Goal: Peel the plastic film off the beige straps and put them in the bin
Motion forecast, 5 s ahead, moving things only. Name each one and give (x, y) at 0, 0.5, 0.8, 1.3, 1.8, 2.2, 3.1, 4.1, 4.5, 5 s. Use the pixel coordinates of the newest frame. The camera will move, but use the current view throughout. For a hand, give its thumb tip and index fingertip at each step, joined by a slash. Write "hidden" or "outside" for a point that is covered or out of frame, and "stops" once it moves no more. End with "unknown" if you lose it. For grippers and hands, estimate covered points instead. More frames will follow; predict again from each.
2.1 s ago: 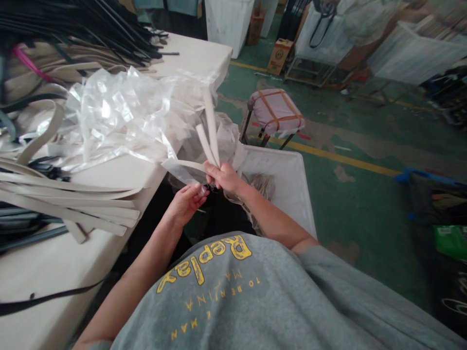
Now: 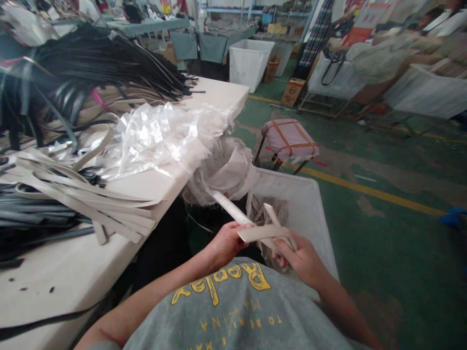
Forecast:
beige strap: (237, 215) (293, 261) (248, 242) (235, 229) (242, 228) (240, 223) (232, 218) (249, 215) (267, 222) (287, 205)
beige strap: (274, 218) (343, 254) (253, 218) (236, 212) (236, 205) (241, 200) (264, 193) (340, 194) (297, 168) (289, 170)
beige strap: (266, 232) (412, 292) (238, 218) (215, 200) (228, 220) (226, 217) (244, 189) (325, 185) (291, 156) (268, 189)
clear plastic sleeve: (223, 201) (262, 235) (226, 236) (219, 226) (234, 227) (233, 223) (225, 216) (247, 200) (269, 218) (286, 207)
left hand: (257, 224)/(252, 226) (288, 255)/(291, 267) (246, 238)/(246, 246) (233, 227)/(233, 230) (230, 225)/(229, 225) (226, 221)/(225, 221) (228, 216)/(227, 217) (257, 222)/(257, 221) (262, 242)/(263, 240) (289, 219)/(288, 220)
right hand: (271, 236)/(263, 227) (322, 259)/(302, 250) (260, 237)/(249, 226) (249, 231)/(240, 220) (248, 226)/(241, 216) (248, 222)/(241, 215) (254, 211)/(251, 209) (322, 210)/(312, 213) (285, 183)/(277, 185) (293, 194)/(285, 197)

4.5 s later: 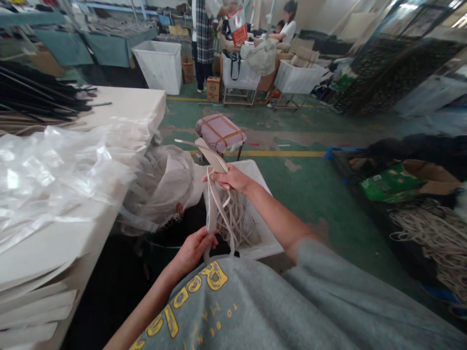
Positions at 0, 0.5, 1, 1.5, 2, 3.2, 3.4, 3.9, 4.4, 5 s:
beige strap: (212, 219) (219, 197) (238, 197) hidden hidden hidden hidden hidden hidden hidden
beige strap: (217, 161) (206, 167) (230, 155) (228, 176) (186, 199) (180, 215) (182, 214) (178, 216) (185, 239) (182, 235)
beige strap: (208, 153) (195, 191) (223, 164) (235, 157) (193, 183) (100, 193) (99, 186) (112, 170) (193, 212) (180, 211)
clear plastic sleeve: (212, 214) (219, 199) (238, 197) hidden hidden hidden hidden hidden hidden hidden
clear plastic sleeve: hidden hidden hidden hidden (131, 220) (150, 226) (152, 222) (148, 229) (140, 231) (147, 227)
left hand: (215, 238)/(217, 235) (227, 207)/(227, 209) (208, 218)/(207, 211) (153, 227)/(145, 228) (152, 217)/(148, 220) (163, 235)/(162, 233) (171, 240)/(171, 236) (170, 237)/(170, 240) (152, 220)/(156, 225) (167, 225)/(166, 229)
right hand: (211, 178)/(209, 182) (214, 187)/(214, 190) (238, 171)/(236, 171) (228, 180)/(223, 190) (187, 207)/(188, 218) (132, 203)/(139, 205) (132, 198)/(139, 201) (133, 194)/(142, 204) (191, 246)/(208, 264) (183, 244)/(199, 259)

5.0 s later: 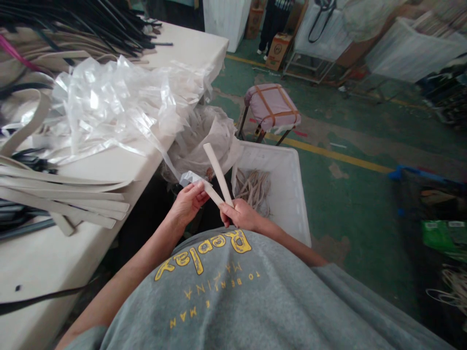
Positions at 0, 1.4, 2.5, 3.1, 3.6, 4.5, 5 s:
beige strap: (215, 196) (233, 214) (206, 195) (213, 194) (214, 191) (251, 224) (234, 194)
beige strap: (219, 175) (241, 219) (207, 201) (202, 184) (206, 193) (436, 227) (236, 144)
clear plastic sleeve: (188, 178) (210, 214) (196, 197) (194, 192) (199, 190) (244, 219) (235, 184)
left hand: (205, 183)/(202, 187) (237, 218)/(242, 225) (210, 199)/(209, 197) (209, 194)/(207, 194) (204, 192)/(206, 192) (204, 182)/(207, 178) (235, 205)/(237, 203)
right hand: (215, 205)/(224, 223) (259, 216)/(248, 201) (228, 200)/(217, 186) (225, 195)/(218, 183) (225, 184)/(218, 180) (364, 218)/(340, 224) (254, 150)/(247, 157)

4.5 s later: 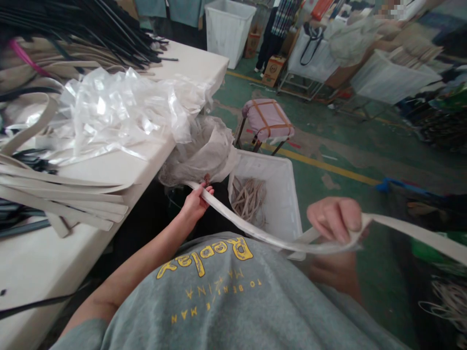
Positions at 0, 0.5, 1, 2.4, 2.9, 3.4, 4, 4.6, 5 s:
beige strap: (248, 228) (232, 199) (237, 207) hidden hidden hidden hidden hidden hidden
beige strap: (409, 229) (235, 152) (220, 175) (257, 173) (209, 187) (181, 173) (144, 147) (207, 163) (232, 172)
clear plastic sleeve: (241, 224) (233, 190) (237, 207) hidden hidden hidden hidden hidden hidden
clear plastic sleeve: hidden hidden hidden hidden (106, 148) (106, 148) (95, 150) (173, 176) (171, 181)
left hand: (203, 188)/(206, 184) (233, 210)/(234, 209) (246, 174)/(246, 177) (165, 264)/(198, 233) (205, 190)/(205, 181) (163, 176)/(182, 174) (183, 177)/(196, 182) (186, 185)/(191, 177) (190, 181)/(195, 178)
right hand: (349, 221)/(330, 228) (252, 158)/(245, 164) (241, 167)/(233, 167) (275, 184)/(266, 184) (220, 204)/(220, 204) (181, 194)/(185, 202) (131, 144)/(132, 146) (206, 179)/(210, 184) (225, 190)/(228, 195)

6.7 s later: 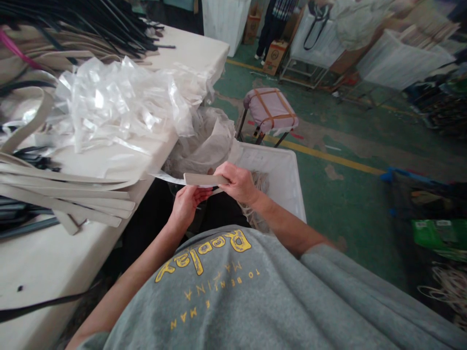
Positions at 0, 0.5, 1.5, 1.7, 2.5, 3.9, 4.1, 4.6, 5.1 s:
beige strap: (206, 180) (198, 192) (213, 196) (212, 197) (211, 197) (215, 200) (213, 199) stops
clear plastic sleeve: (171, 179) (179, 178) (176, 179) (176, 179) (173, 180) (178, 183) (178, 183) (181, 182) (189, 181)
left hand: (199, 180)/(203, 185) (207, 182)/(204, 184) (189, 177)/(192, 180) (190, 175)/(192, 180) (187, 174)/(189, 181) (193, 181)/(194, 185) (192, 180)/(194, 185) (194, 181)/(195, 185) (217, 195)/(215, 200)
right hand: (218, 182)/(212, 182) (213, 181)/(212, 181) (215, 212)/(226, 227) (210, 212)/(223, 226) (211, 213)/(225, 230) (213, 216)/(227, 234) (211, 215)/(226, 232) (214, 214)/(227, 232) (214, 210)/(222, 225)

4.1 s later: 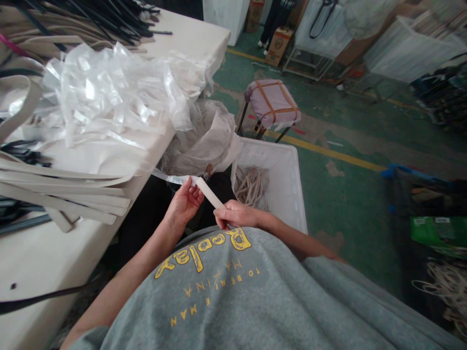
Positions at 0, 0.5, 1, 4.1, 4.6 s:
beige strap: (212, 196) (212, 197) (210, 194) hidden (203, 186)
clear plastic sleeve: (175, 179) (178, 178) (186, 177) hidden (186, 187)
left hand: (190, 176)/(192, 181) (192, 177)/(193, 181) (215, 192)/(213, 197) unknown

